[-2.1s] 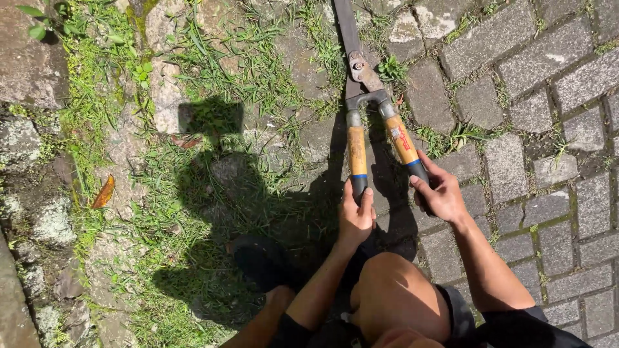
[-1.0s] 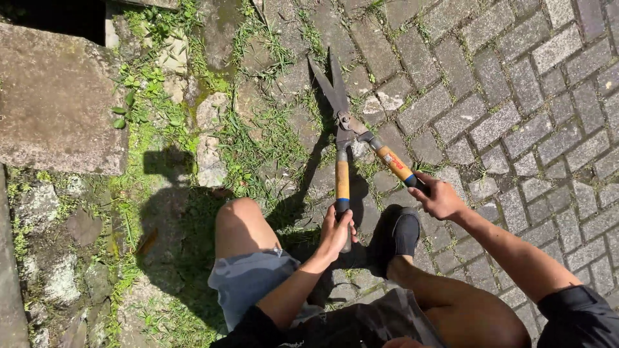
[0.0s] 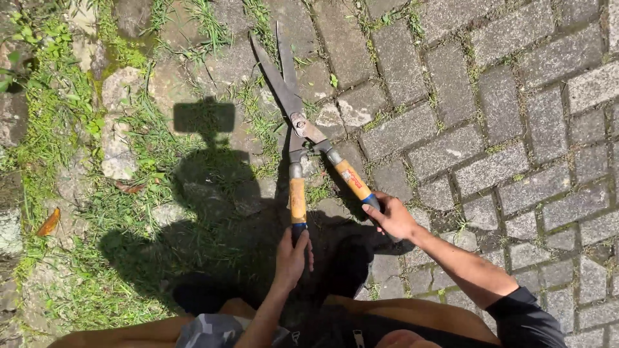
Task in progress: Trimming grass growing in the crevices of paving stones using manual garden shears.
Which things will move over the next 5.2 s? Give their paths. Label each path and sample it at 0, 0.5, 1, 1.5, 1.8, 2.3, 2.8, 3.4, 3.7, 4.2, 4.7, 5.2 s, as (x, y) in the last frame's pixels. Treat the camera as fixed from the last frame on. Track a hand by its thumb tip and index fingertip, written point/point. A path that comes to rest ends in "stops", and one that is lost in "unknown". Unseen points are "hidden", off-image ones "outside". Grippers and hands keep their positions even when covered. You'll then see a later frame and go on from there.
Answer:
garden shears with wooden handles: (302, 130) (311, 148) (300, 132) (300, 126) (303, 129) (303, 129) (302, 116) (313, 122) (353, 130) (351, 90) (349, 91) (354, 80)
left hand: (307, 231)/(307, 237) (314, 249)/(316, 250) (293, 228)/(299, 233) (293, 224)/(298, 227) (307, 226)/(310, 223) (289, 226)/(291, 220) (297, 212)/(302, 209) (300, 220)/(301, 217) (319, 218)/(319, 210) (300, 178)/(295, 166) (320, 186)/(318, 180) (338, 180)/(328, 168)
right hand: (366, 210)/(366, 198) (375, 226)/(377, 213) (367, 202)/(367, 197) (368, 201)/(371, 192) (366, 202)/(367, 191) (366, 196)/(364, 195) (358, 189)/(362, 175) (354, 206)/(358, 191) (371, 218)/(376, 204) (390, 177)/(392, 163) (376, 182)/(385, 161) (363, 179)/(376, 156)

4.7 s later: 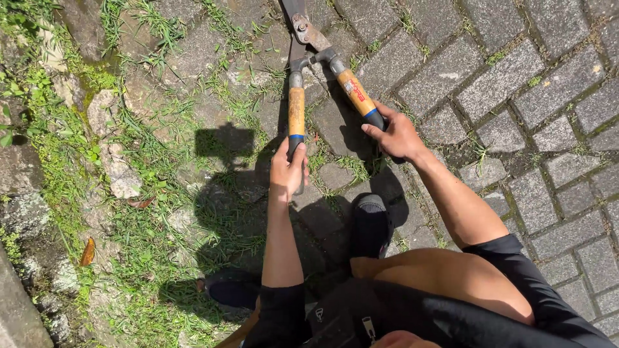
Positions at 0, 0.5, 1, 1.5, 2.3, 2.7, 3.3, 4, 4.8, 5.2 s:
garden shears with wooden handles: (304, 36) (304, 21) (341, 3) outside (353, 66) (359, 69) (349, 63) (356, 42) (333, 62) (265, 125)
left hand: (303, 146)/(302, 141) (319, 134)/(308, 126) (331, 122)/(322, 114) (307, 88)/(296, 78) (318, 169)/(305, 153) (335, 178)/(321, 162) (323, 168)/(310, 154) (336, 146)/(321, 133) (333, 175)/(318, 159) (288, 224)/(273, 212)
right hand: (363, 127)/(369, 103) (347, 127)/(356, 100) (376, 121)/(389, 86) (379, 85)/(386, 47) (385, 176)/(395, 143) (387, 178)/(397, 146) (380, 171)/(390, 139) (370, 154)/(384, 124) (385, 165)/(395, 132) (353, 183)/(345, 153)

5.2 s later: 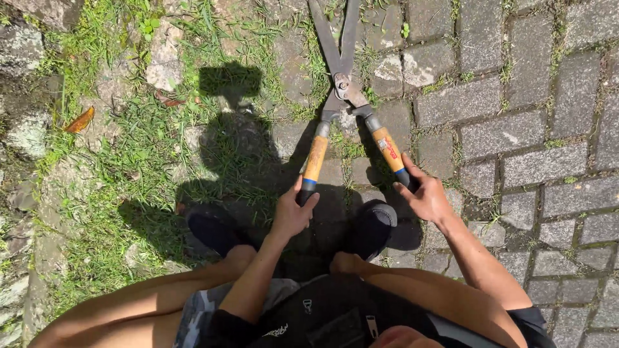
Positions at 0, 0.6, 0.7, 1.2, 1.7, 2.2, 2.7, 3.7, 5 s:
garden shears with wooden handles: (343, 94) (317, 38) (316, 36) (304, 47) (325, 109) (288, 64) (284, 60) (297, 125) (279, 126)
left hand: (315, 195)/(302, 178) (328, 146)/(313, 139) (323, 146)/(309, 137) (316, 154)/(303, 144) (318, 211)/(307, 195) (290, 169)/(280, 157) (313, 165)/(298, 157) (293, 228)/(282, 209) (278, 219)/(265, 207)
right hand: (393, 187)/(399, 157) (356, 142)/(366, 110) (361, 139)/(370, 106) (351, 147)/(358, 114) (386, 198)/(387, 167) (355, 157)/(354, 124) (338, 156)/(341, 125) (389, 192)/(379, 161) (341, 203)/(338, 178)

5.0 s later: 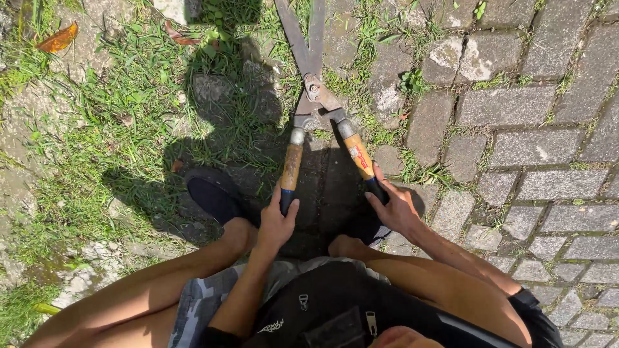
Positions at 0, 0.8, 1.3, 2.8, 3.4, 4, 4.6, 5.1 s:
garden shears with wooden handles: (315, 96) (320, 91) (322, 99) (297, 77) (279, 54) (270, 45) (270, 58) (269, 31)
left hand: (297, 199)/(281, 182) (324, 207)/(303, 184) (328, 212)/(310, 187) (319, 199)/(307, 180) (317, 173)/(302, 156) (305, 168)/(289, 153) (295, 181)/(285, 164) (313, 163)/(296, 152)
right hand: (367, 194)/(370, 167) (330, 255)/(329, 244) (365, 200)/(375, 177) (366, 176)/(369, 149) (356, 150)/(355, 124) (349, 145)/(350, 116) (354, 150)/(351, 122) (364, 139)/(366, 110)

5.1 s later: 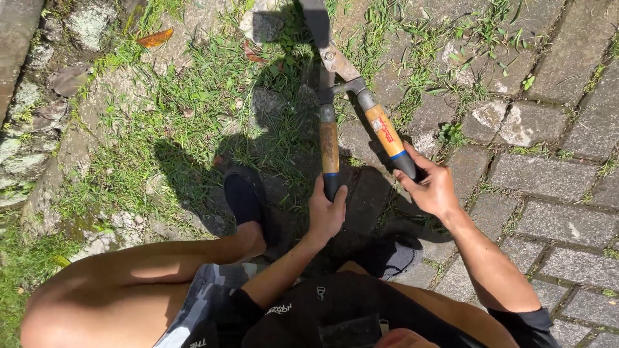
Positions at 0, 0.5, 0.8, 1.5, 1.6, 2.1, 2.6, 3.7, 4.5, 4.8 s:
garden shears with wooden handles: (333, 65) (318, 116) (310, 100) (309, 84) (298, 76) (278, 59) (232, 30) outside outside outside
left hand: (344, 186)/(330, 173) (316, 218)/(304, 203) (310, 203)/(298, 191) (302, 195)/(290, 180) (305, 186)/(294, 174) (270, 180)/(268, 156) (216, 158)/(225, 146) (266, 139)/(266, 128) (308, 128)/(297, 117) (323, 91)/(311, 86)
right hand: (396, 175)/(404, 149) (391, 202)/(390, 175) (378, 186)/(378, 160) (387, 178)/(386, 148) (362, 176)/(363, 146) (372, 147)/(372, 116) (338, 125)/(344, 86) (373, 100)/(366, 62) (423, 89)/(416, 39) (394, 71)/(399, 24)

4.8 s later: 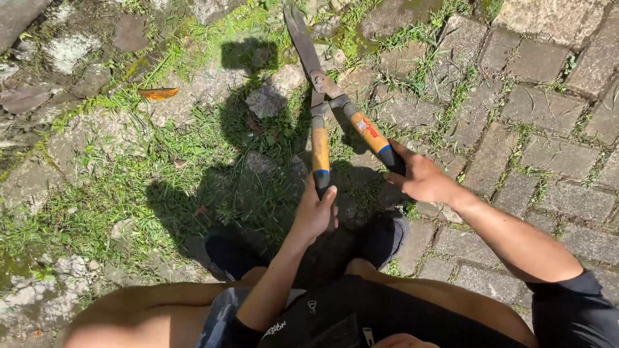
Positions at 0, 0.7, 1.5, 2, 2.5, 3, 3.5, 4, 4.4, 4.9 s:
garden shears with wooden handles: (321, 87) (346, 90) (359, 62) (363, 46) (366, 44) (381, 63) (391, 76) (392, 135) (393, 130) (388, 127)
left hand: (333, 182)/(318, 171) (313, 191)/(303, 169) (312, 155)/(304, 138) (329, 140)/(316, 126) (341, 139)/(327, 124) (331, 155)/(323, 133) (360, 177)/(347, 153) (345, 221)/(336, 195) (360, 221)/(349, 195) (376, 225)/(359, 199)
right hand: (386, 175)/(389, 141) (407, 196)/(410, 157) (421, 162)/(421, 123) (426, 139)/(424, 103) (420, 144)/(422, 108) (422, 169)/(425, 135) (399, 185)/(411, 151) (412, 238)/(422, 211) (411, 234)/(420, 205) (410, 226)/(420, 199)

